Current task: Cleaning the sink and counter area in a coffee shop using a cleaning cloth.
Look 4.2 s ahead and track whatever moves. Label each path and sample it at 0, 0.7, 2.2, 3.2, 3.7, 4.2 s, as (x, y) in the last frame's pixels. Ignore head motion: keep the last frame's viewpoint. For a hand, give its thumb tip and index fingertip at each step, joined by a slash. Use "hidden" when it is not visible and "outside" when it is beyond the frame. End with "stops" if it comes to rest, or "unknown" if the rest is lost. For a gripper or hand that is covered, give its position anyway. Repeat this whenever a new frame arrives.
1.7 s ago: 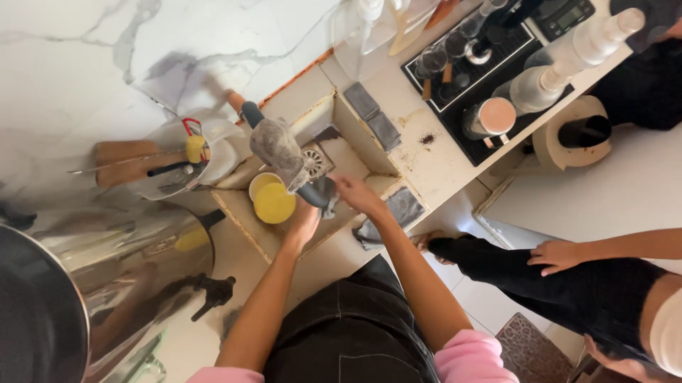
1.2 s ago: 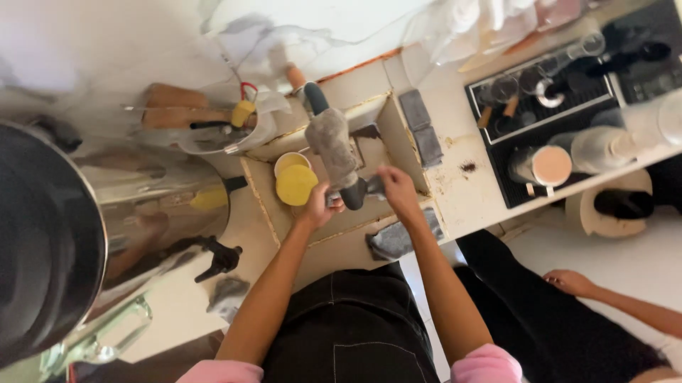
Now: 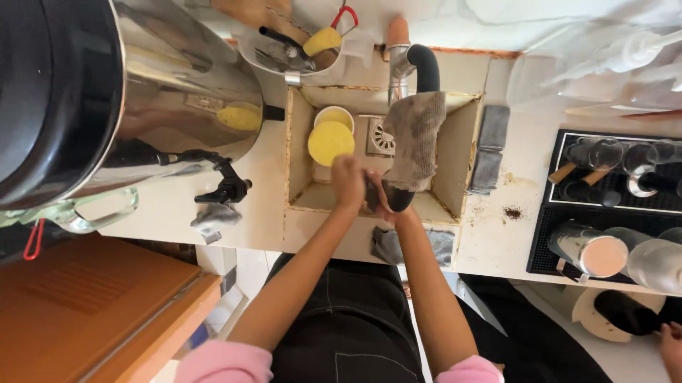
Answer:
dark grey cleaning cloth: (372, 194) (386, 182) hidden hidden (361, 215) hidden
left hand: (354, 159)/(355, 162) (335, 153)/(339, 156) (378, 181)/(390, 188) (370, 200)/(384, 206) (365, 200)/(372, 202) (378, 173)/(385, 170)
right hand: (373, 171)/(364, 172) (395, 155)/(383, 161) (396, 158)/(408, 138) (402, 181)/(426, 162) (393, 172)/(404, 157) (387, 183)/(382, 182)

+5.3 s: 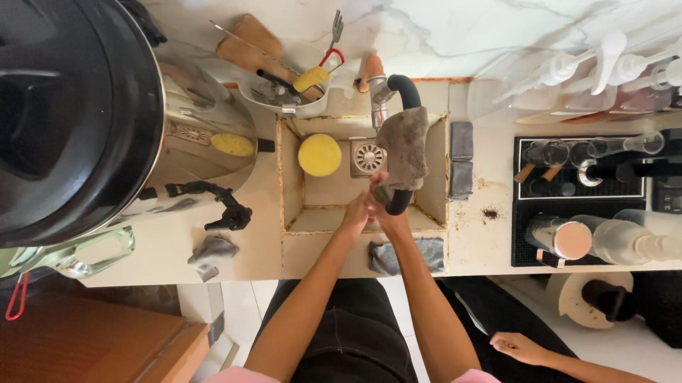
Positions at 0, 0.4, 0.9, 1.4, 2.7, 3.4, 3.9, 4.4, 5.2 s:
dark grey cleaning cloth: (379, 195) (378, 197) (299, 247) (206, 299) (187, 331) (231, 297) (247, 279) (252, 271) (289, 284)
left hand: (367, 190)/(377, 199) (370, 188)/(378, 188) (332, 232)/(332, 217) (280, 262)/(278, 255) (265, 290)/(263, 260) (259, 259)/(259, 261) (262, 244)/(260, 236) (268, 260)/(266, 250) (296, 274)/(310, 254)
right hand: (370, 191)/(374, 180) (379, 190)/(377, 187) (319, 224)/(315, 208) (262, 257)/(265, 246) (258, 246)/(251, 248) (295, 252)/(296, 244) (314, 243)/(314, 236) (342, 248)/(340, 240) (331, 269)/(335, 244)

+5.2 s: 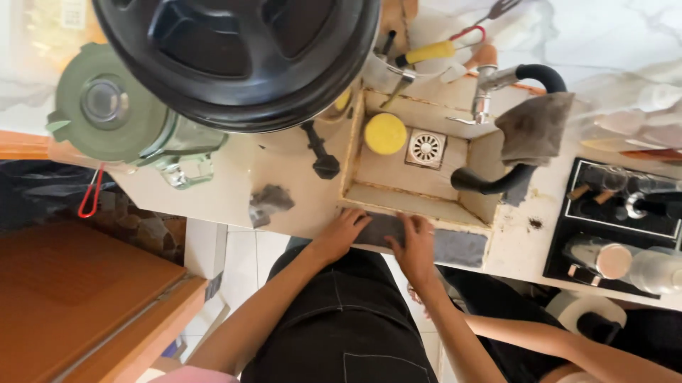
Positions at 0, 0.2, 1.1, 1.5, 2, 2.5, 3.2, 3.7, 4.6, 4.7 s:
dark grey cleaning cloth: (380, 230) (372, 227) (392, 221) stops
grey cleaning cloth: (456, 247) (456, 247) (437, 175) (431, 186) (432, 177) (431, 181) (441, 189) (419, 210) (438, 170) (435, 178)
left hand: (352, 237)/(370, 221) (377, 245)/(397, 234) (424, 178)/(424, 169) (407, 173)/(406, 164) (404, 165)/(408, 171) (419, 187)/(426, 179) (413, 186)/(418, 182) (433, 175)/(431, 190) (391, 148)/(395, 151) (394, 153)/(391, 157)
right hand: (391, 238)/(403, 214) (431, 242)/(460, 228) (434, 166)/(439, 166) (422, 196)/(437, 180) (441, 171)/(444, 171) (429, 188)/(428, 182) (469, 185)/(471, 183) (431, 190)/(437, 192) (480, 158)/(467, 163) (475, 165)/(459, 161)

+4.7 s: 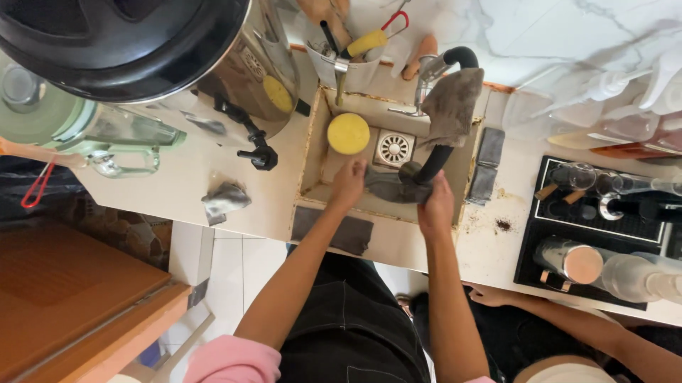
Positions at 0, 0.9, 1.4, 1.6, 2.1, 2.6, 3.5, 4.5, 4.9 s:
grey cleaning cloth: (394, 187) (405, 176) (399, 186) (404, 186) (400, 177) (408, 182) (417, 170) (408, 159) (401, 159)
left hand: (366, 160)/(366, 164) (386, 153)/(383, 139) (400, 176)/(400, 179) (404, 175)/(403, 184) (400, 155)/(397, 168) (403, 177)/(409, 178) (404, 153)/(406, 162) (380, 167)/(376, 172) (378, 167)/(375, 176)
right hand: (443, 173)/(428, 169) (421, 192)/(419, 197) (420, 173)/(419, 160) (432, 169)/(426, 169) (407, 171)/(406, 167) (433, 157)/(431, 158) (438, 142)/(410, 150) (426, 140)/(416, 158) (412, 143)/(408, 154)

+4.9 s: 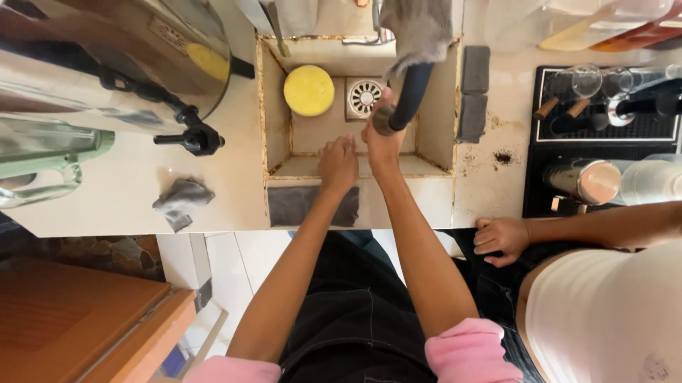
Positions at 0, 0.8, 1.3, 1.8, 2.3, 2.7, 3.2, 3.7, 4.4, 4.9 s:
grey cleaning cloth: (370, 121) (351, 123) (351, 130) (375, 136) (380, 125) (380, 125) (395, 129) (389, 134) (380, 141) (391, 151)
left hand: (351, 136)/(352, 147) (375, 151)/(357, 139) (373, 145)/(349, 129) (377, 139)/(352, 106) (391, 128)/(385, 109) (374, 117)/(377, 119) (375, 86)/(368, 67) (386, 58)/(382, 36) (384, 154)/(370, 130) (380, 161)/(374, 155)
right hand: (376, 98)/(375, 112) (371, 117)/(374, 110) (388, 125)/(379, 117) (382, 121)/(381, 119) (398, 120)/(390, 117) (433, 105)/(421, 110) (403, 99)/(393, 109) (388, 106)/(380, 98) (393, 150)/(390, 144) (418, 159)/(415, 156)

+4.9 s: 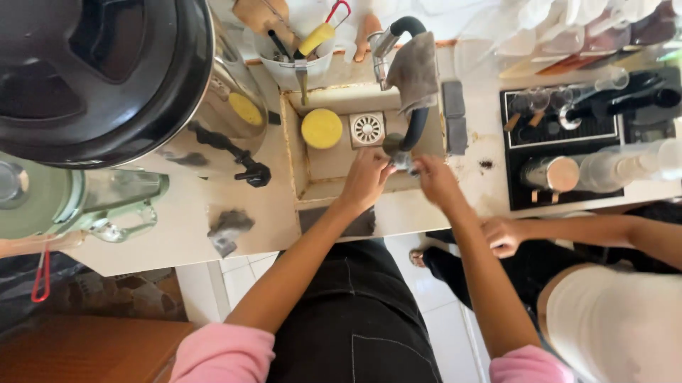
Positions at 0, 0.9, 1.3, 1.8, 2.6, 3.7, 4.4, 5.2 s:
grey cleaning cloth: (401, 162) (470, 141) (485, 158) (471, 183) (475, 199) (527, 184) stops
small folded grey cloth: (453, 99) (453, 99) (453, 99) (453, 99) (453, 99) (453, 99) (477, 106) (438, 165)
left hand: (397, 170)/(390, 166) (407, 161)/(401, 160) (404, 170)/(404, 160) (393, 220)/(394, 216) (385, 218)/(382, 207) (405, 224)/(403, 191) (387, 202)/(376, 175) (382, 125)/(383, 121)
right hand: (423, 167)/(421, 165) (434, 164)/(426, 142) (440, 176)/(451, 168) (457, 218)/(453, 213) (449, 195)/(447, 186) (412, 187)/(447, 169) (481, 115)/(481, 110) (441, 148)/(437, 150)

